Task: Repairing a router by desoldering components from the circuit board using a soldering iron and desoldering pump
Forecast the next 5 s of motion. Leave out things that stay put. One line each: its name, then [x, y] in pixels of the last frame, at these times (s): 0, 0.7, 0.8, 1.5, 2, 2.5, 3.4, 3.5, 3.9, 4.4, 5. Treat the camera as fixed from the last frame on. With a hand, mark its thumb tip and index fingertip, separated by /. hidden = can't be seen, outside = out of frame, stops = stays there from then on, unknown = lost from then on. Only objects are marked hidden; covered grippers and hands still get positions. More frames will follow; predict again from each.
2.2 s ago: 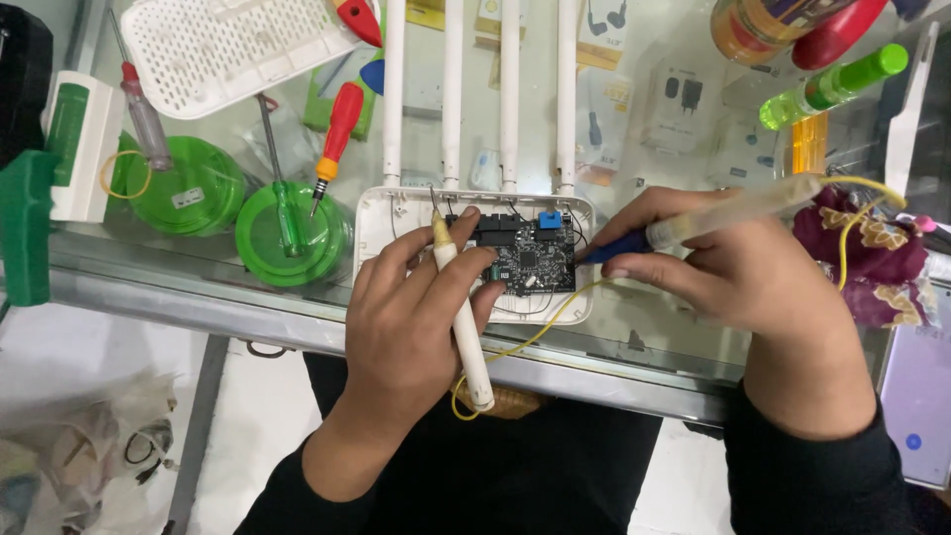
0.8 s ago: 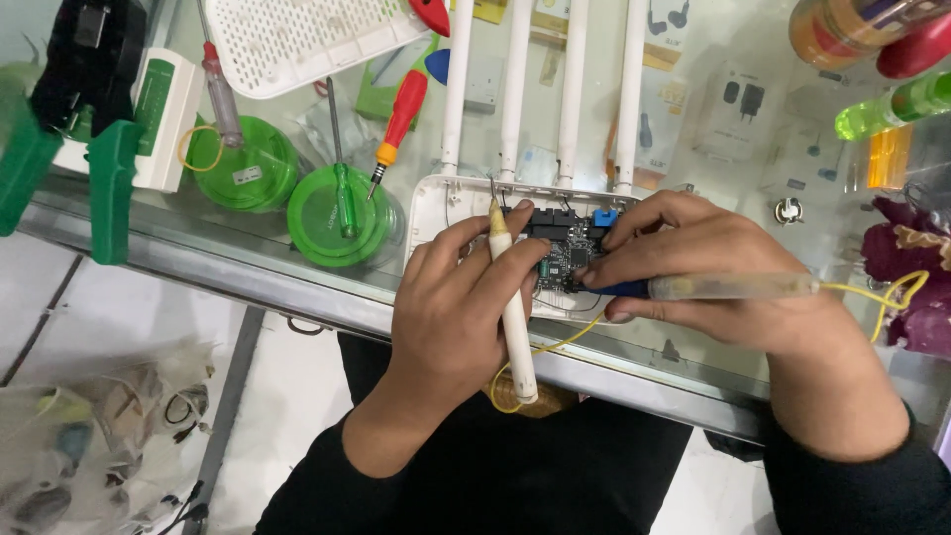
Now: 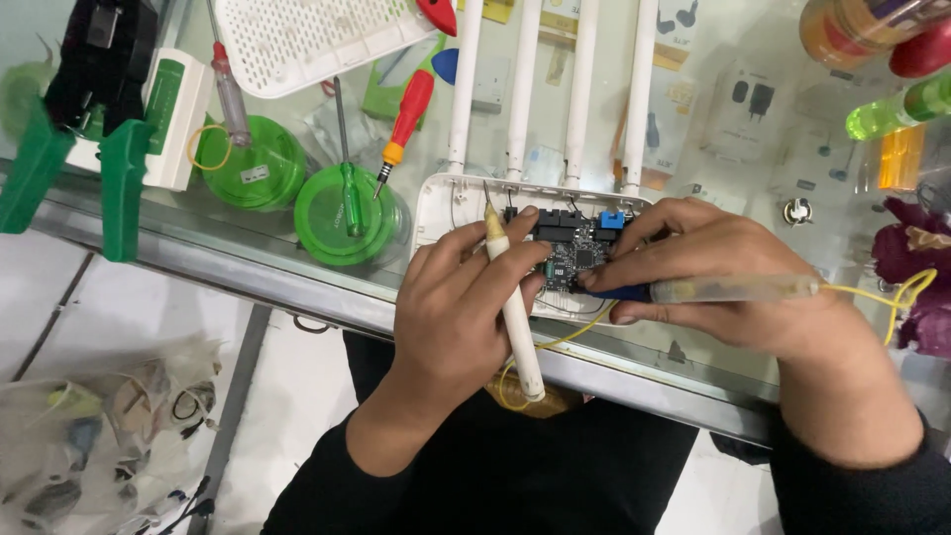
white tube test probe with yellow wire: [513, 306] [459, 340] [430, 390] [482, 384] [481, 373] [477, 368] [438, 286] [479, 215] [511, 179] [518, 175] [523, 174]
left hand: [538, 273]/[544, 247] [514, 311]/[498, 242] [486, 371]/[494, 286] [543, 334]/[543, 311] [543, 323]/[544, 303] [542, 318]/[544, 301] [541, 313]/[541, 306] [558, 259]/[548, 266] [567, 228]/[561, 242] [563, 228]/[565, 231] [569, 230]/[548, 244]

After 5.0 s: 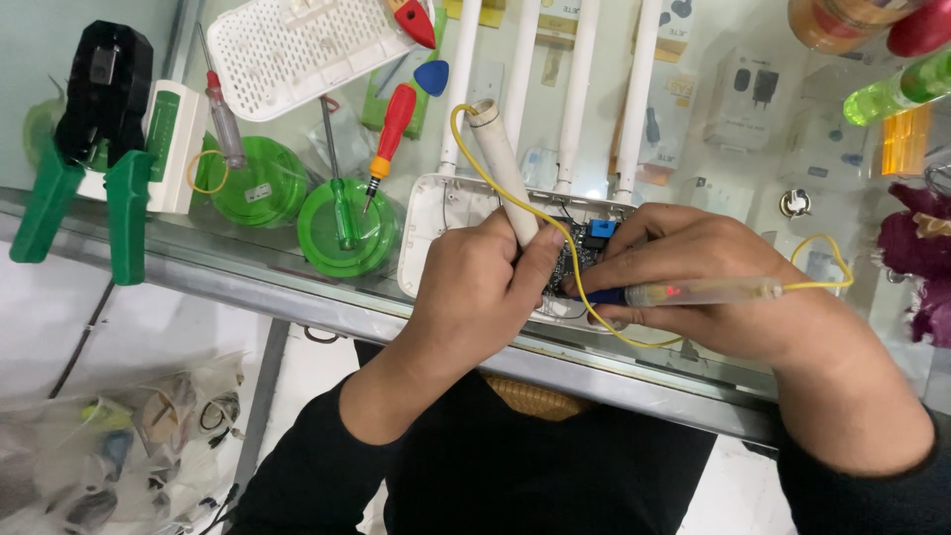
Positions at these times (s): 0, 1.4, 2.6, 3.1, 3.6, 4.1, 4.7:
white tube test probe with yellow wire: [507, 181] [510, 179] [454, 198] [449, 230] stops
left hand: [554, 234]/[537, 249] [557, 235]/[531, 254] [514, 242]/[529, 259] [513, 260]/[514, 264] stops

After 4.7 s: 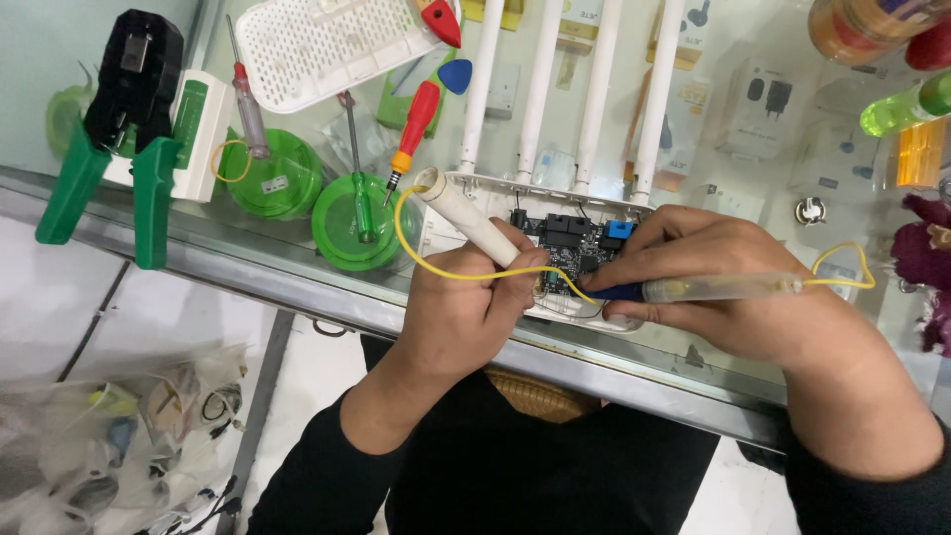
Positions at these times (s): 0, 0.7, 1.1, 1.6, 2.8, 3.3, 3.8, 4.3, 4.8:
white tube test probe with yellow wire: [475, 224] [485, 244] [486, 244] [475, 251] [466, 242] [468, 243] [424, 338] [450, 319] [454, 322]
clear tester pen with blue tip: [694, 288] [693, 288] [694, 287] [693, 289] [692, 288] [693, 289] [800, 274] [653, 288] [661, 268]
left hand: [536, 259]/[530, 259] [544, 270]/[541, 268] [546, 269]/[543, 270] [541, 275]/[537, 279] [529, 264]/[530, 264] [530, 265]/[533, 264] [487, 297]/[497, 263] [515, 276]/[517, 254] [524, 281]/[524, 270]
right hand: [615, 322]/[589, 282] [616, 323]/[588, 281] [615, 322]/[589, 282] [615, 322]/[589, 282] [616, 320]/[587, 282] [616, 320]/[587, 282] [664, 274]/[664, 245] [580, 291]/[568, 258] [584, 289]/[576, 253]

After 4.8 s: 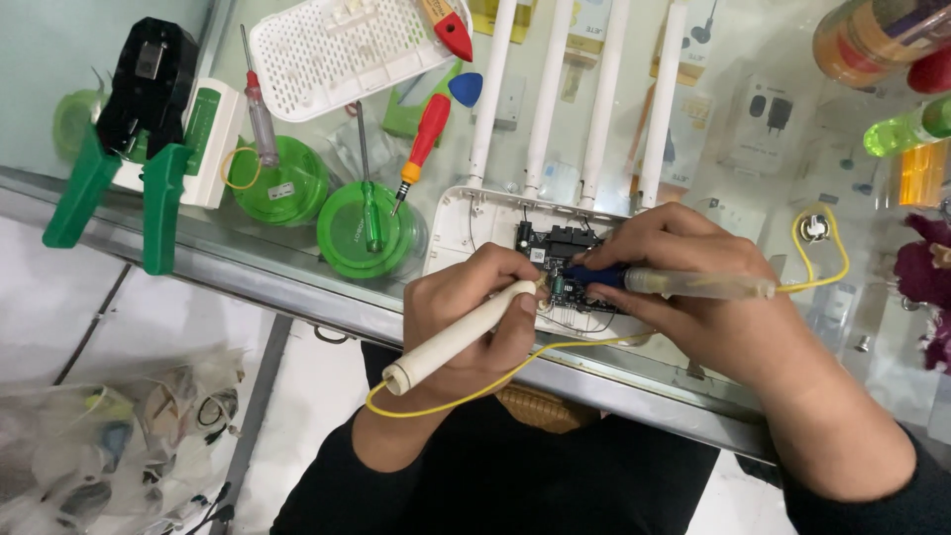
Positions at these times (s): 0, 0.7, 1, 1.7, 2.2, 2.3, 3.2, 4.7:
white tube test probe with yellow wire: [464, 333] [476, 329] [500, 354] [498, 351] [494, 348] [494, 349] [478, 338] [482, 335]

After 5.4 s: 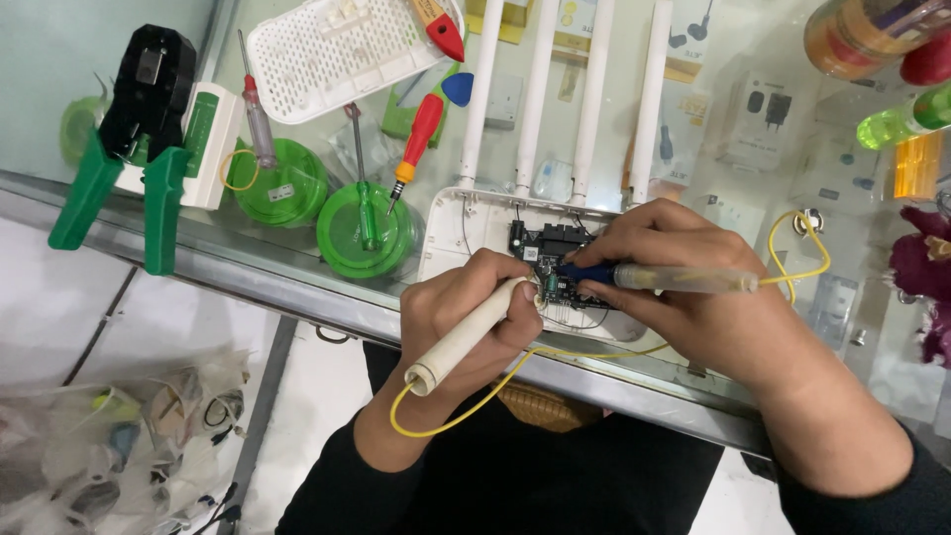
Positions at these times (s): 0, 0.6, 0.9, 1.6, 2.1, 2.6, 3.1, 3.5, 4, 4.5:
white tube test probe with yellow wire: [474, 330] [473, 330] [472, 333] [470, 330] [470, 333] [472, 329] [437, 213] [486, 136] [496, 140] [501, 143]
left hand: [524, 280]/[522, 284] [527, 280]/[523, 282] [525, 283]/[524, 284] [525, 281]/[522, 283] [524, 282]/[522, 286] [527, 284]/[521, 287] [510, 232]/[519, 232] [537, 208]/[517, 241] [542, 206]/[507, 248] [546, 209]/[502, 253]

